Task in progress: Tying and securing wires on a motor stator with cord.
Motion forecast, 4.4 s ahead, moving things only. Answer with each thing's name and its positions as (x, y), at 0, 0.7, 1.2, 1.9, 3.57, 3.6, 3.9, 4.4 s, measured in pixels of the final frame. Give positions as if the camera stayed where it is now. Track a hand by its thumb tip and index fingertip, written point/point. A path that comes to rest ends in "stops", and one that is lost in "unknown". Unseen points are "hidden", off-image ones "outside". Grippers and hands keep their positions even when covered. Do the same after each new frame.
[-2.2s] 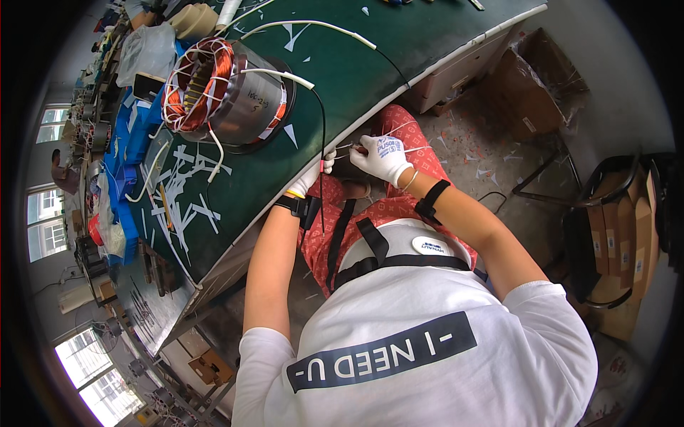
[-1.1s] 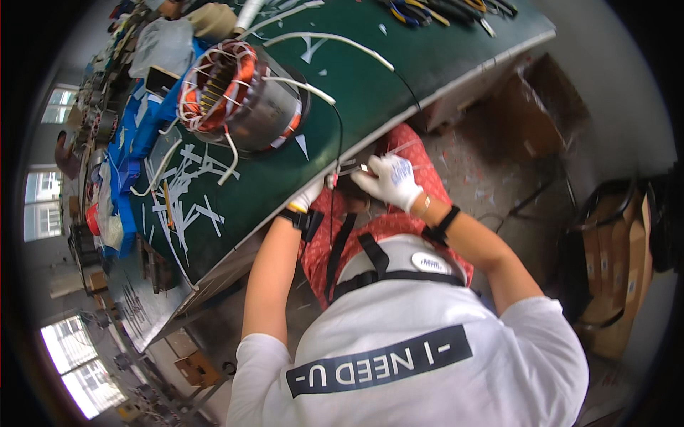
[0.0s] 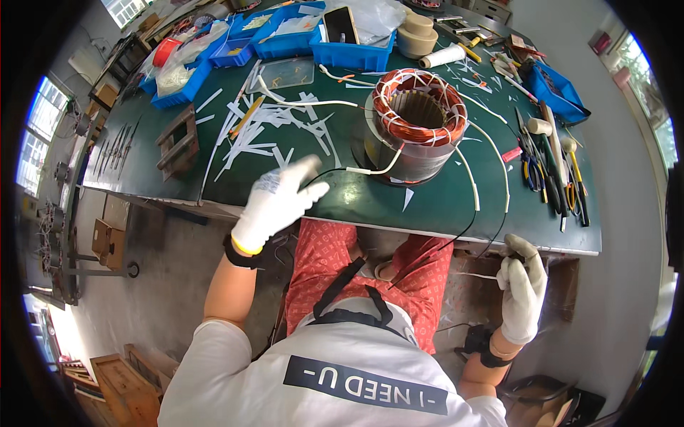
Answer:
thin white tying cord: (478, 275) (458, 267) (466, 259) (496, 233) hidden hidden hidden (509, 219)
black lead wires with white sleeves: (473, 190) (304, 99) (453, 182) (476, 153) (439, 170) (437, 172) (411, 178) (421, 161)
left hand: (315, 181)/(316, 168) (286, 102)/(304, 96) (411, 191)/(426, 177) (419, 152)/(438, 91) (385, 158)/(396, 133) (377, 162)/(388, 142) (390, 214)/(404, 177) (357, 153)/(362, 135)
right hand: (512, 265)/(507, 242) (482, 229)/(480, 209) (485, 203)/(502, 147) (521, 162)/(511, 158) (424, 202)/(418, 186) (429, 203)/(421, 188) (422, 200)/(401, 192) (483, 148)/(475, 122)

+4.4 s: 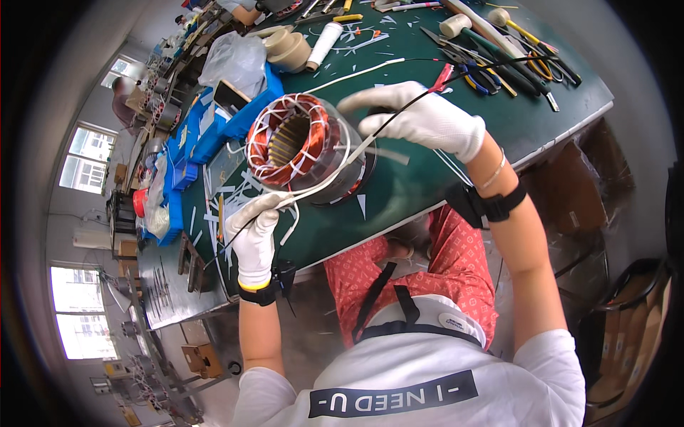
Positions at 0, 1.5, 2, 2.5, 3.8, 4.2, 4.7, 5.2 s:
motor stator with copper windings: (306, 148) (307, 147) (305, 149) (303, 152) (318, 140) (302, 152) (296, 161) (301, 162)
thin white tying cord: (453, 169) (397, 132) (396, 138) (406, 153) (429, 168) (421, 165) (415, 200) (429, 185)
black lead wires with white sleeves: (321, 186) (321, 200) (298, 226) (316, 193) (319, 180) (333, 172) (341, 169) (339, 145)
left hand: (273, 217)/(274, 196) (250, 215)/(262, 203) (228, 213)/(232, 198) (255, 192)/(254, 182) (286, 188)/(279, 181) (287, 185)/(287, 178) (285, 189)/(288, 178) (296, 186)/(300, 172)
right hand: (361, 127)/(339, 108) (331, 123)/(295, 94) (323, 129)/(300, 105) (333, 118)/(314, 92) (345, 99)/(328, 78) (339, 106)/(320, 82) (407, 136)/(391, 120) (396, 78)/(374, 80)

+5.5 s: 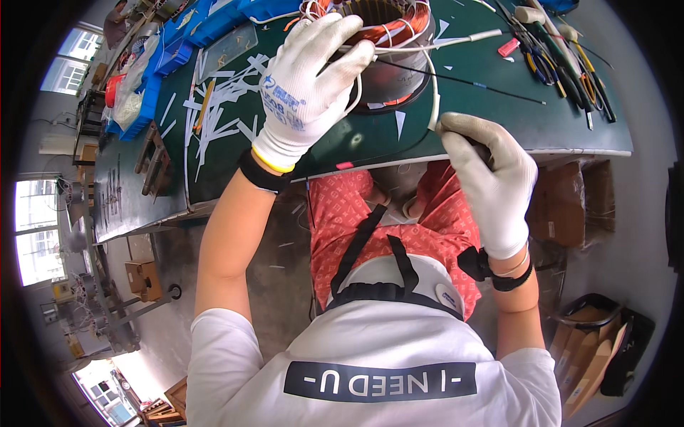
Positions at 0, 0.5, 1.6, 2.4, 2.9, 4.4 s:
motor stator with copper windings: (383, 45) (372, 36) (384, 44) (377, 36) (377, 36) (378, 61)
black lead wires with white sleeves: (417, 50) (369, 51) (404, 46) (401, 54) (387, 49) (371, 47)
left hand: (352, 65)/(371, 47) (359, 55)/(351, 12) (365, 53)/(368, 42) (366, 52)/(367, 43) (370, 52)/(363, 33) (344, 58)/(345, 66)
right hand: (450, 139)/(449, 123) (389, 58)/(390, 43) (357, 150)/(338, 145) (438, 78)/(423, 71) (403, 54)/(409, 43) (398, 44)/(406, 39)

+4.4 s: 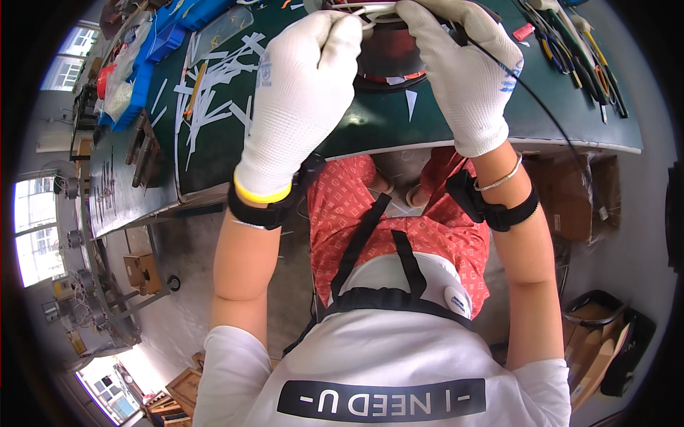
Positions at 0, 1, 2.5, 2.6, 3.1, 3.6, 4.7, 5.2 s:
motor stator with copper windings: (387, 30) (383, 23) (377, 25) (380, 24) (391, 25) (407, 28) outside outside
black lead wires with white sleeves: (379, 14) (387, 12) (387, 14) (390, 10) (396, 10) (430, 10) (412, 22) (437, 13)
left hand: (348, 26)/(348, 37) (362, 13)/outside (370, 17)/outside (386, 29)/outside (380, 19)/outside (380, 21)/(393, 12) (377, 36)/(390, 15) (381, 33)/(382, 18)
right hand: (411, 10)/(421, 5) (418, 9)/(431, 5) (423, 14)/(430, 0) (423, 12)/outside (428, 14)/(434, 11) (490, 27)/(485, 32) (440, 43)/(422, 22) (455, 93)/(478, 64)

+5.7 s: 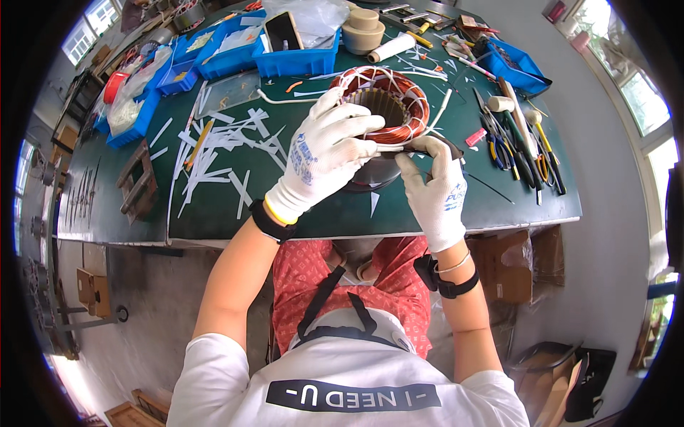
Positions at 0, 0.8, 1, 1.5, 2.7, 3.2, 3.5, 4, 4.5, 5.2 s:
black lead wires with white sleeves: (393, 147) (394, 158) (391, 150) (410, 138) (394, 148) (395, 157) (396, 150) (397, 149) (383, 143) (386, 147)
left hand: (367, 152)/(371, 148) (368, 165)/(378, 163) (368, 159)/(374, 156) (376, 146)/(397, 129) (376, 157)/(373, 152) (369, 161)/(376, 155) (371, 158)/(374, 153) (376, 151)/(372, 151) (365, 149)/(371, 143) (300, 132)/(303, 117)
right hand: (402, 158)/(416, 141) (419, 159)/(416, 144) (409, 160)/(411, 148) (394, 148)/(408, 144) (414, 144)/(417, 139) (412, 157)/(415, 156) (416, 141)/(418, 141) (410, 161)/(415, 147) (400, 149)/(395, 144) (396, 150)/(400, 148)

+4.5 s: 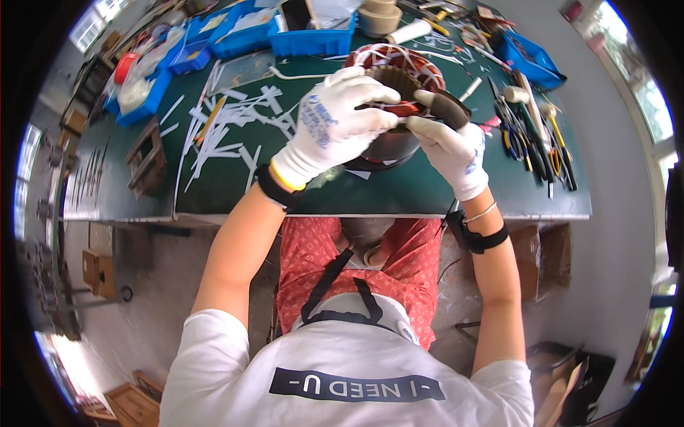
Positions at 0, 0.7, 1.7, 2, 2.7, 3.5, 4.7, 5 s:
black lead wires with white sleeves: (404, 121) (407, 126) (411, 123) (410, 122) (425, 124) (415, 129) (408, 124) (423, 126)
left hand: (386, 125)/(392, 118) (321, 102)/(325, 88) (399, 127)/(397, 117) (400, 122)/(403, 104) (395, 121)/(399, 118) (381, 135)/(316, 58) (387, 132)/(397, 123) (385, 127)/(394, 122)
right hand: (420, 129)/(416, 122) (416, 129)/(420, 126) (407, 155)/(401, 135) (429, 130)/(424, 117) (437, 138)/(441, 124) (424, 130)/(431, 107) (416, 130)/(418, 120) (407, 170)/(425, 161)

